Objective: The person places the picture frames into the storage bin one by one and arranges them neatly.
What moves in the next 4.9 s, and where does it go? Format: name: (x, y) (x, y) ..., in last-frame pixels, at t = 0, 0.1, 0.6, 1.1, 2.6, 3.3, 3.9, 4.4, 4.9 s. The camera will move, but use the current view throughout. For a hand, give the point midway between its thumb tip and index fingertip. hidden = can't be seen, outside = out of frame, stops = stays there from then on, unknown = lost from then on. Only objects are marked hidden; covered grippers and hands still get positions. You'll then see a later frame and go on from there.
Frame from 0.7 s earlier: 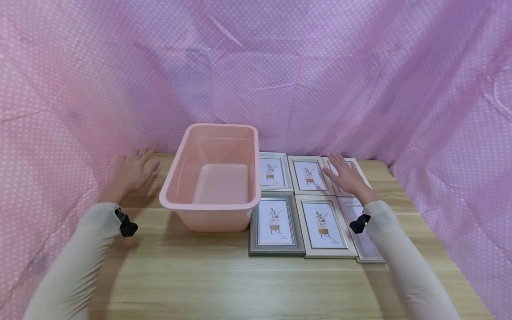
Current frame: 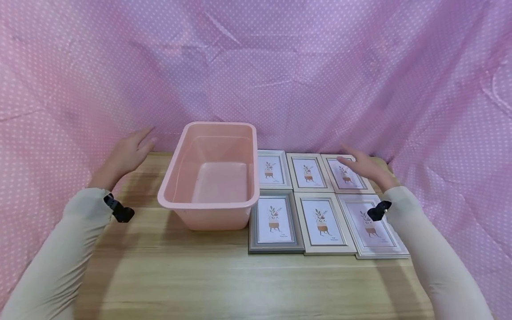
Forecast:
small cream picture frame: (346, 173) (346, 173) (346, 173) (346, 173) (346, 173) (343, 174) (347, 168) (349, 163) (351, 162)
left hand: (151, 132) (156, 131) (179, 145) (180, 146) (180, 145) (179, 147) stops

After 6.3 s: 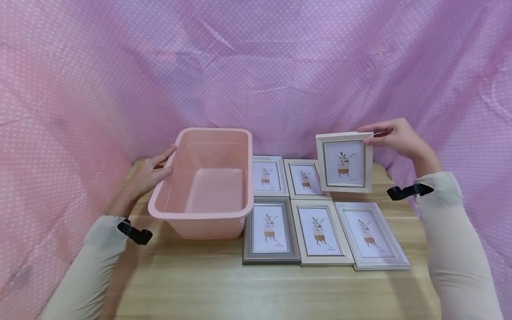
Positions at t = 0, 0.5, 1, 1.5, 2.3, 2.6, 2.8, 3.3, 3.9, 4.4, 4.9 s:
small cream picture frame: (344, 163) (334, 158) (325, 155) (314, 148) (288, 127) (274, 125) (265, 121) (239, 118) (228, 123) (224, 134) (225, 136)
right hand: (364, 136) (359, 130) (349, 126) (340, 120) (316, 100) (303, 95) (294, 91) (269, 88) (255, 92) (249, 106) (249, 109)

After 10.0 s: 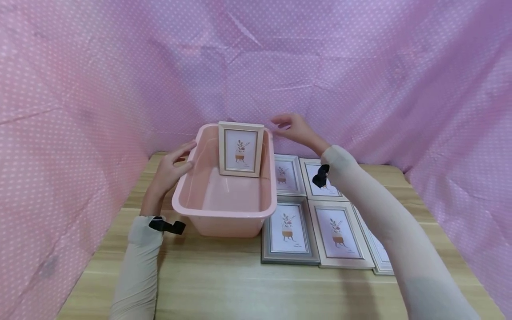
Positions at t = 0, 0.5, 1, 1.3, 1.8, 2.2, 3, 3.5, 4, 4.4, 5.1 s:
right hand: (272, 126) (302, 137) (326, 152) (332, 160) (335, 163) (335, 163) (333, 164) (333, 164) stops

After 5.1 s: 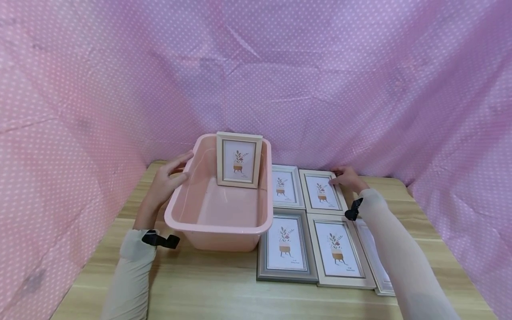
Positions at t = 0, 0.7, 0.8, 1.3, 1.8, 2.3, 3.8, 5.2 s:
small cream picture frame: (322, 192) (321, 191) (322, 191) (323, 191) (324, 189) (326, 186) (327, 184) (330, 182)
right hand: (330, 177) (331, 175) (331, 175) (333, 173) (336, 169) (338, 163) (341, 156) (337, 156)

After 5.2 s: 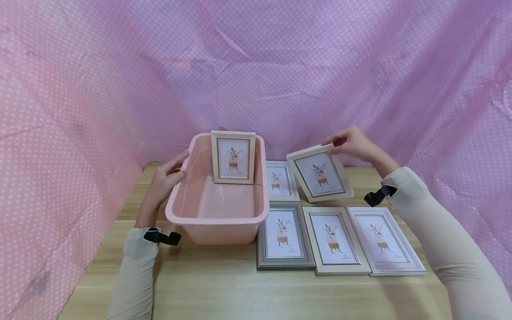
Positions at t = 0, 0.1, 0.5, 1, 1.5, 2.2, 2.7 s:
small cream picture frame: (320, 173) (320, 172) (319, 170) (315, 162) (316, 157) (309, 142) (282, 122)
right hand: (326, 148) (326, 147) (326, 142) (325, 134) (328, 126) (333, 106) (315, 88)

